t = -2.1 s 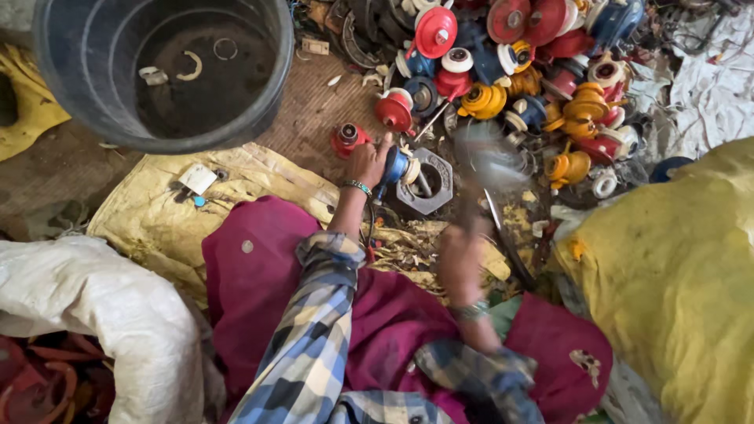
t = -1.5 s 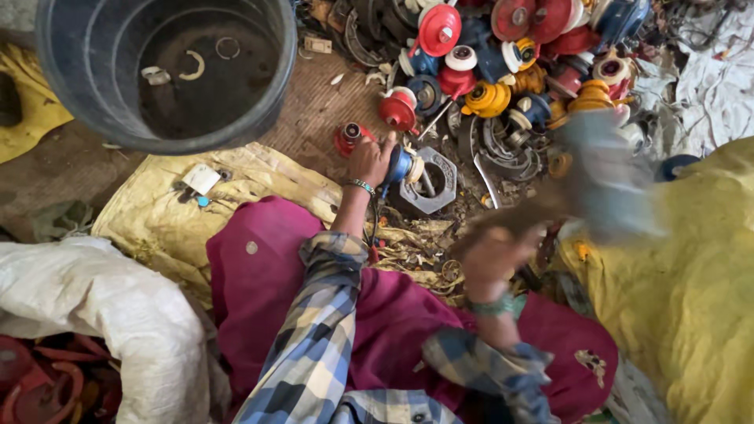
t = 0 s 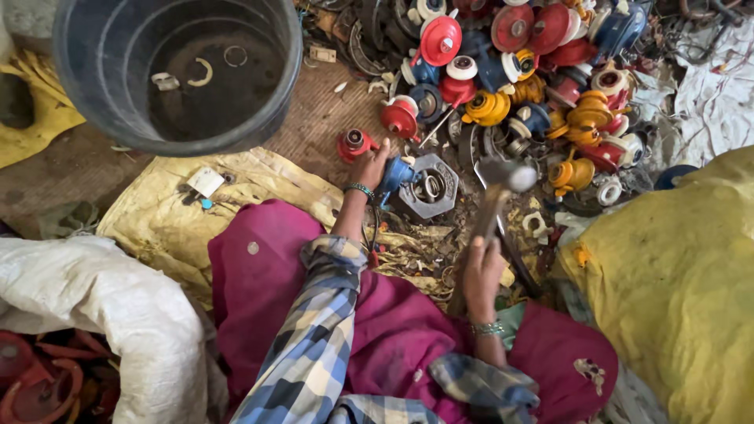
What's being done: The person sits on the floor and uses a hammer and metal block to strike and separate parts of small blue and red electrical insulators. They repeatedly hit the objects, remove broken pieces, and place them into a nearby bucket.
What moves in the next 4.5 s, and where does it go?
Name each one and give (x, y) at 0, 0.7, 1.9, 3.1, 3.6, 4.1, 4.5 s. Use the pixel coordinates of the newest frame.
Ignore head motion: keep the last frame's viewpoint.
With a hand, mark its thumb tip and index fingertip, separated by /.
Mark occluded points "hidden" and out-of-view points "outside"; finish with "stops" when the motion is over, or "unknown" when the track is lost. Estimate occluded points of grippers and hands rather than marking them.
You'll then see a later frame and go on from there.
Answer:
wooden-handled hammer: (490, 212) (465, 230) (475, 231) (471, 247) stops
blue insulator: (397, 174) (419, 187) (390, 189) (396, 171) (411, 197) (380, 203) (380, 203)
thin metal ring: (432, 185) (432, 185) (432, 185) (461, 182) (471, 183) (469, 175) (366, 111)
cream-coloured ring: hidden hidden (431, 190) (457, 191) (467, 201) (470, 174) (527, 185)
left hand: (392, 131)/(384, 159) (438, 164)/(411, 157) (373, 154)/(399, 156) (379, 144)/(396, 140) (415, 169)/(407, 178) (456, 188)/(456, 184) (357, 119)/(355, 109)
right hand: (479, 238)/(474, 243) (458, 240)/(460, 251) (460, 236)/(480, 220) (472, 180)/(468, 178) (481, 180)/(477, 178) (481, 172)/(476, 170) (542, 183)/(541, 179)

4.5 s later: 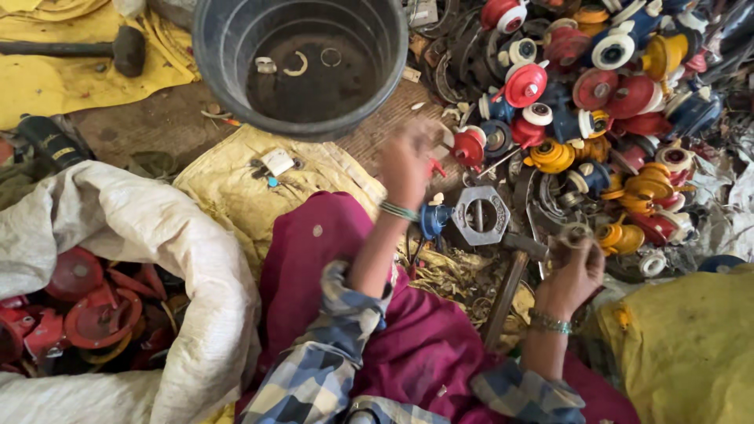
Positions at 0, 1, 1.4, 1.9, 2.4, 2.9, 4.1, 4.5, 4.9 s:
blue insulator: (432, 219) (432, 219) (432, 219) (413, 229) (436, 212) (417, 226) (437, 222) stops
white plastic collar: (572, 277) (572, 277) (572, 277) (572, 277) (572, 277) (553, 274) (563, 264) (489, 240) (445, 113)
thin metal ring: (434, 133) (332, 122) (288, 118) stops
left hand: (425, 138)/(426, 128) outside (471, 187)/(471, 170) (422, 226)/(422, 207) (430, 204)/(436, 189) (417, 218)/(424, 208) (446, 207)/(446, 189) (479, 249)/(485, 226) (425, 126)/(416, 117)
right hand: (587, 240)/(587, 236) (514, 263)/(514, 253) (554, 260)/(550, 257) (575, 282)/(571, 274) (520, 272)/(524, 267) (550, 277)/(561, 268) (566, 263)/(571, 256) (485, 250)/(491, 232) (548, 270)/(558, 263)

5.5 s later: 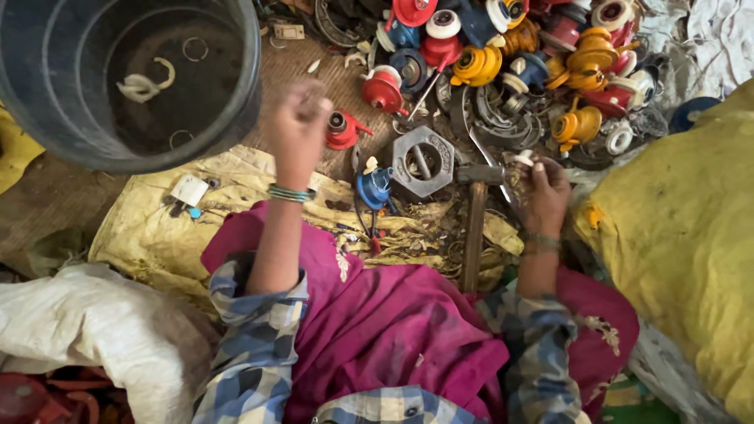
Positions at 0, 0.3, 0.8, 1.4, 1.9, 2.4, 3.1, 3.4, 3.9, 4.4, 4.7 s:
small white plastic fragment: (522, 158) (414, 155) (380, 126) (385, 124) (401, 148) (296, 48) stops
left hand: (328, 105)/(320, 88) (417, 155)/(417, 143) (397, 123)/(395, 115) (399, 124)/(396, 112) (408, 157)/(406, 147) (379, 102)/(345, 55) (367, 123)/(356, 116) (369, 127)/(358, 123) (381, 148)/(369, 140) (391, 144)/(384, 128) (423, 179)/(425, 170)
right hand: (539, 165)/(540, 161) (497, 168)/(497, 161) (434, 142)/(438, 119) (422, 161)/(415, 154) (418, 154)/(410, 152) (434, 205)/(432, 195) (370, 261)/(361, 251) (373, 255)/(365, 248) (366, 252)/(355, 243) (414, 195)/(408, 191) (435, 185)/(430, 185)

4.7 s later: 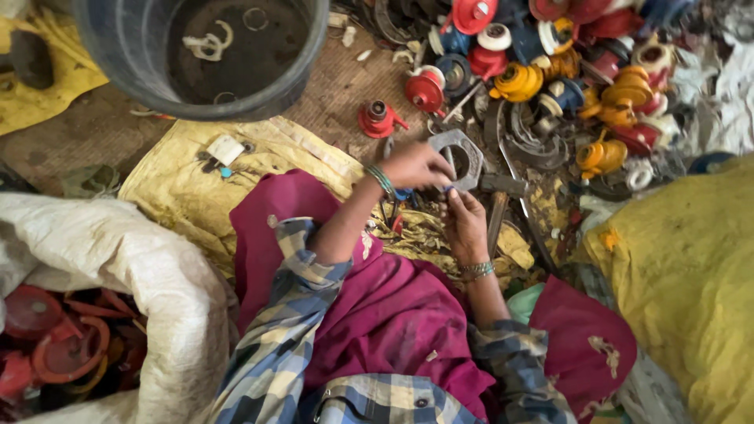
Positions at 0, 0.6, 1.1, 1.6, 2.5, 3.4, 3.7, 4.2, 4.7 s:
blue insulator: (402, 191) (402, 191) (402, 191) (407, 178) (441, 188) (459, 192) (432, 177) (413, 155) (427, 157)
left hand: (443, 184)/(446, 176) (209, 74)/(204, 75) (255, 41)/(283, 19) (437, 164)/(424, 126) (442, 194)/(462, 172) (447, 217)/(429, 213) (435, 196)/(422, 202) (412, 173)/(409, 183) (420, 178)/(409, 185)
right hand: (453, 191)/(449, 190) (485, 161)/(477, 157) (488, 173)/(480, 169) (506, 213)/(503, 207) (476, 212)/(443, 200) (466, 215)/(482, 191) (449, 213)/(449, 188) (477, 235)/(475, 230) (481, 225)/(478, 227)

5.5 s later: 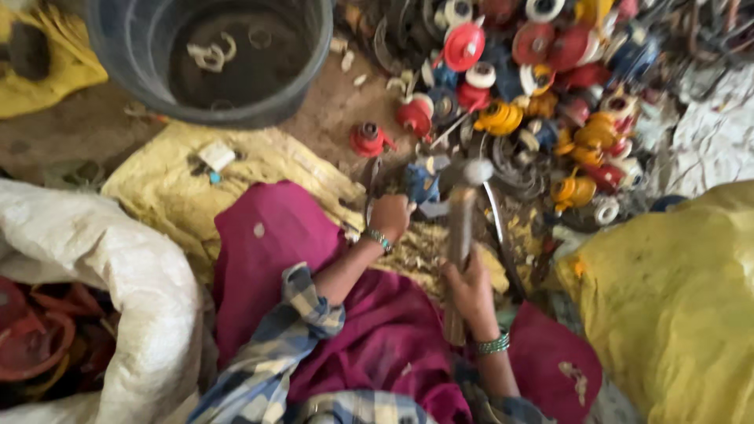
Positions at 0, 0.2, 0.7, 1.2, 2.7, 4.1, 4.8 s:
wooden-handled hammer: (464, 224) (532, 210) (487, 225) (461, 232) (556, 232) (531, 224) (541, 231)
right hand: (443, 257)/(455, 238) (488, 257)/(505, 241) (464, 265)/(478, 246) (445, 267)/(456, 251) (508, 269)/(521, 257) (480, 262)/(485, 258) (491, 261)/(503, 258)

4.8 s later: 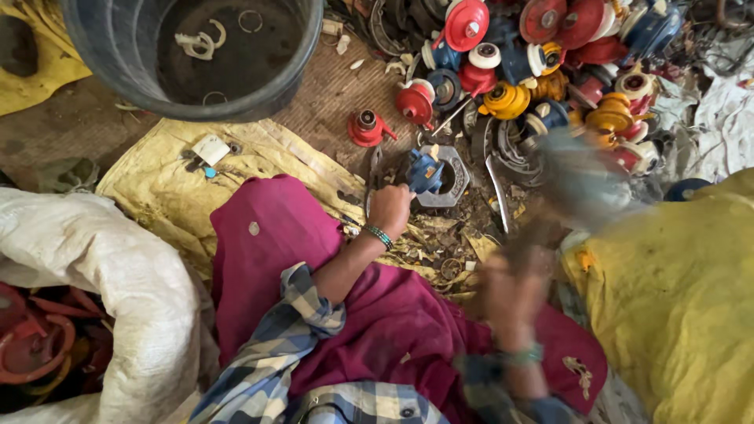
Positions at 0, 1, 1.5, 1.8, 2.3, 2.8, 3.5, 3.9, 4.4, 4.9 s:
wooden-handled hammer: (548, 224) (474, 211) (507, 213) (497, 216) (465, 220) (583, 220) (474, 249) stops
blue insulator: (424, 171) (427, 167) (428, 172) (426, 169) (428, 181) (422, 166) (414, 169) (412, 169) (399, 175) (404, 153)
left hand: (413, 194)/(404, 201) (414, 187)/(406, 191) (413, 191)/(407, 198) (411, 190)/(404, 196) (414, 196)/(410, 201) (408, 180)/(402, 188) (398, 192)/(405, 150) (408, 187)/(417, 146) (411, 178)/(386, 175) (412, 164)/(393, 135)
right hand: (496, 253)/(508, 250) (457, 245)/(463, 236) (473, 249)/(484, 241) (477, 257)/(482, 250) (451, 243)/(464, 230) (526, 259)/(538, 243) (472, 256)/(460, 263) stops

